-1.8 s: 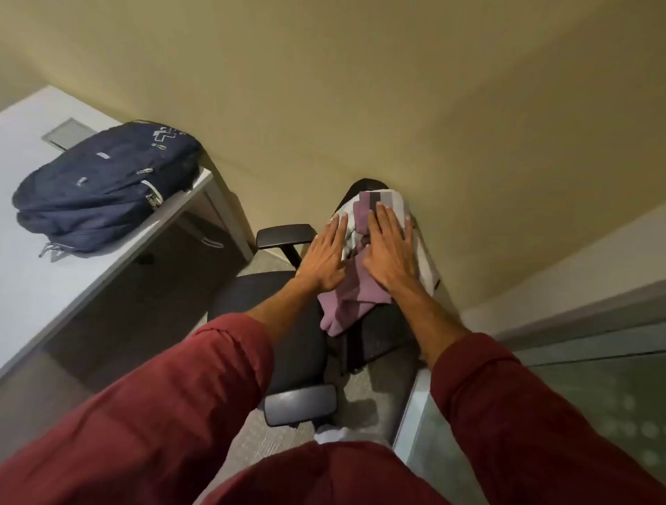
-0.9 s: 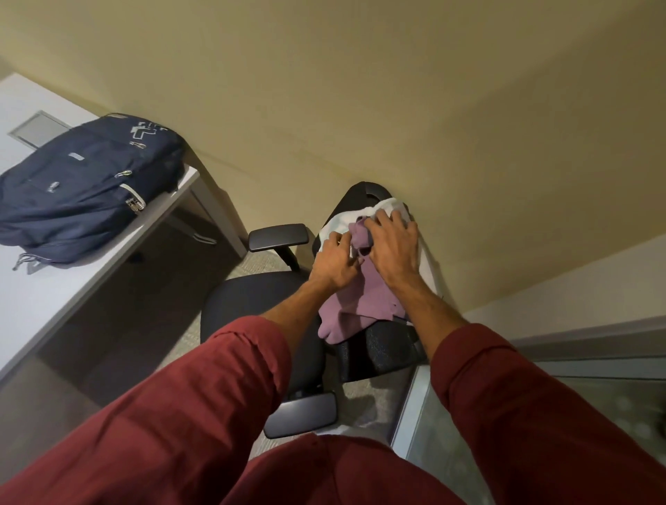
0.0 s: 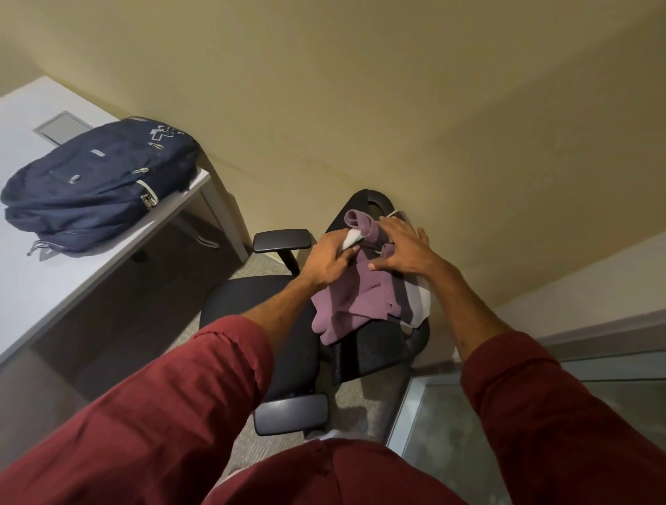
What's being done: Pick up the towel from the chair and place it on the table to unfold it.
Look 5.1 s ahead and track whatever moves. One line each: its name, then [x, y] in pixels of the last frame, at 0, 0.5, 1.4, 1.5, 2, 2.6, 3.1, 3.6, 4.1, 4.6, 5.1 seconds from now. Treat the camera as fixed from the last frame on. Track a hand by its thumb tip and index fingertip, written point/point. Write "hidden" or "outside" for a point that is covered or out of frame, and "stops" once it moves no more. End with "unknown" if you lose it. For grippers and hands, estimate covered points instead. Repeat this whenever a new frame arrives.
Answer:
green and white striped towel: [352, 238] [308, 249] outside outside outside hidden hidden outside outside outside outside
purple cloth with grey stripes: [366, 281] [347, 282] [8, 392] outside outside outside outside outside outside outside outside
left hand: [358, 246]/[356, 250] [330, 262]/[309, 228] [49, 360]/[4, 317] outside outside outside outside outside outside outside outside
right hand: [369, 266]/[376, 221] [343, 247]/[338, 236] outside outside outside outside outside outside outside outside outside

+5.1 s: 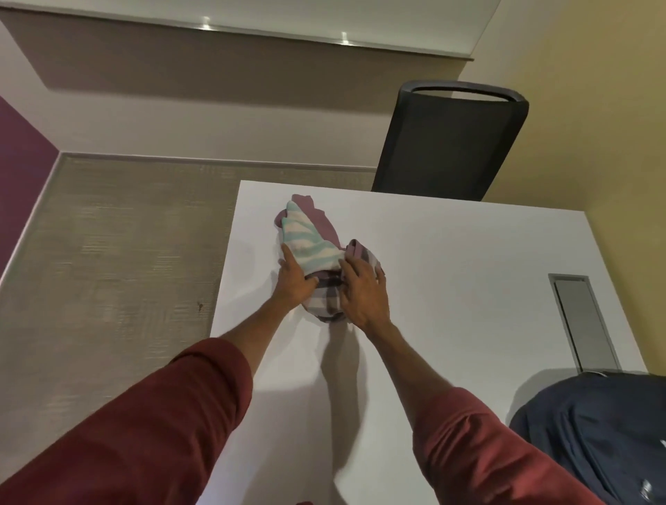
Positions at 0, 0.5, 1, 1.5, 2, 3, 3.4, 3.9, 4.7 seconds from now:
green and white striped towel: [307, 245] [310, 248] [307, 239] [316, 244] [333, 226] [346, 348] [370, 415] [403, 449] [366, 437]
left hand: [321, 265]/[295, 243] [310, 283]/[296, 269] [301, 256]/[296, 253] [301, 199]/[300, 195] [317, 159]/[343, 141] [325, 214]/[356, 187] [384, 362]/[364, 296] [382, 394]/[386, 394] [231, 444]/[252, 428]
right hand: [343, 286]/[343, 265] [350, 308]/[345, 281] [352, 303]/[346, 277] [330, 268]/[329, 254] [315, 267]/[341, 221] [380, 313]/[371, 301] [420, 333]/[409, 337] [441, 394]/[434, 399] [472, 440]/[465, 423]

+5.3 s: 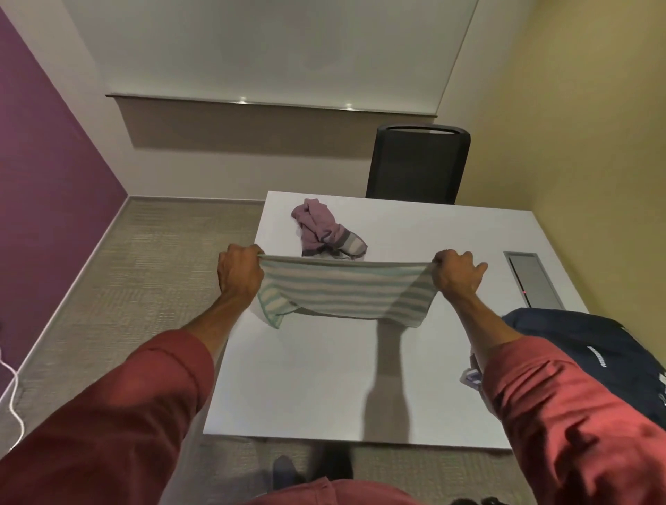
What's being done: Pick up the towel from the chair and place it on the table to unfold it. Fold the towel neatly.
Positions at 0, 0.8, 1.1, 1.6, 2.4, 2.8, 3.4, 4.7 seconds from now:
green and white striped towel: [346, 288] [340, 318] [336, 323] [338, 327] [334, 346] [338, 344] [339, 332] [339, 332]
left hand: [244, 269]/[257, 263] [266, 363]/[261, 342] [285, 368]/[282, 343] [288, 397]/[288, 360] [283, 396]/[278, 365] [288, 355]/[283, 325] [290, 329]/[277, 305] [276, 403]/[279, 385]
right hand: [446, 269]/[437, 263] [432, 346]/[430, 341] [397, 363]/[393, 351] [382, 399]/[378, 380] [384, 390]/[382, 381] [368, 368]/[379, 335] [375, 336]/[384, 308] [376, 401]/[375, 385]

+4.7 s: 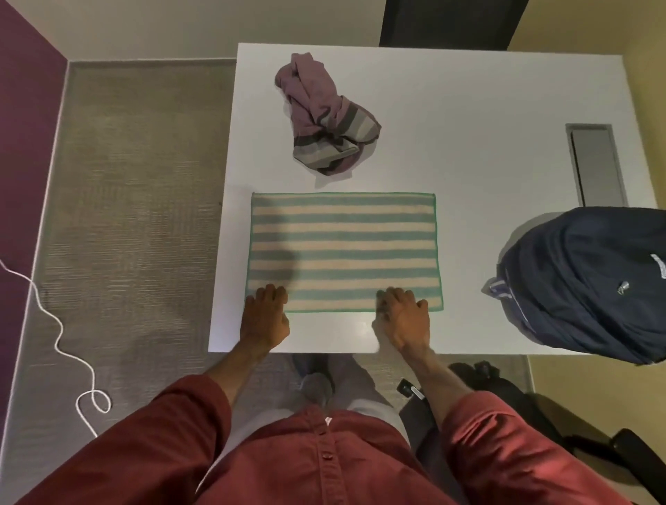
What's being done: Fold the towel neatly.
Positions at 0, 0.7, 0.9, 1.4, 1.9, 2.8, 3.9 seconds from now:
green and white striped towel: [344, 251] [346, 254] [345, 251] [344, 255] [344, 251] [348, 232] [345, 226]
left hand: [278, 325]/[280, 307] [277, 304]/[277, 296] [272, 310]/[273, 296] [273, 301]/[272, 304] [267, 296]/[264, 299] [249, 222]/[252, 219] [272, 226]/[263, 203]
right hand: [387, 320]/[386, 303] [409, 310]/[404, 299] [404, 305]/[404, 295] [395, 313]/[398, 299] [415, 311]/[415, 289] [458, 232]/[448, 229] [402, 220]/[405, 203]

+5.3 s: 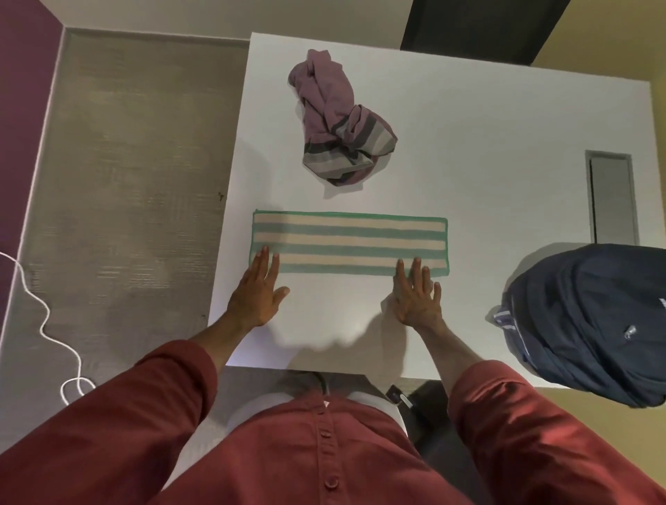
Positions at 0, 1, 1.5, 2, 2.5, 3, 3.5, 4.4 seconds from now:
green and white striped towel: [350, 244] [355, 246] [362, 250] [346, 243] [333, 243] [310, 245] [311, 247] [334, 249]
left hand: [286, 288]/[273, 254] [336, 287]/[336, 257] [349, 286]/[349, 262] [343, 228]/[348, 242] [312, 244]/[305, 224] [266, 248]/[269, 240] [263, 259]/[250, 240] [315, 279]/[308, 237]
right hand: [393, 304]/[405, 270] [439, 271]/[445, 278] [453, 261]/[455, 263] [368, 248]/[370, 245] [346, 279]/[359, 249] [360, 279]/[352, 244] [353, 283]/[349, 250] [356, 244]/[364, 224]

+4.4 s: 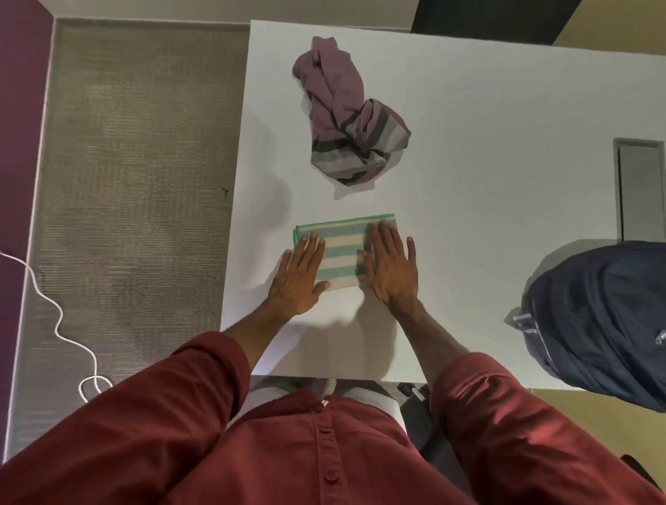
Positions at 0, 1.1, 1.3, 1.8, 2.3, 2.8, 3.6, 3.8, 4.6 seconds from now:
green and white striped towel: [346, 253] [368, 256] [367, 256] [354, 253] [345, 263] [341, 263] [347, 264] [359, 265] [371, 262]
left hand: [327, 285]/[318, 241] [343, 291]/[349, 254] [343, 290]/[345, 252] [341, 295]/[332, 251] [328, 285]/[330, 248] [321, 263]/[329, 239] [327, 273]/[331, 241] [329, 289]/[327, 254] [351, 284]/[353, 250]
right hand: [370, 250]/[377, 228] [407, 261]/[408, 264] [400, 258]/[410, 258] [360, 269]/[370, 254] [335, 280]/[350, 256] [334, 281]/[355, 256] [351, 298]/[368, 263] [369, 293]/[375, 257] [371, 284]/[382, 257]

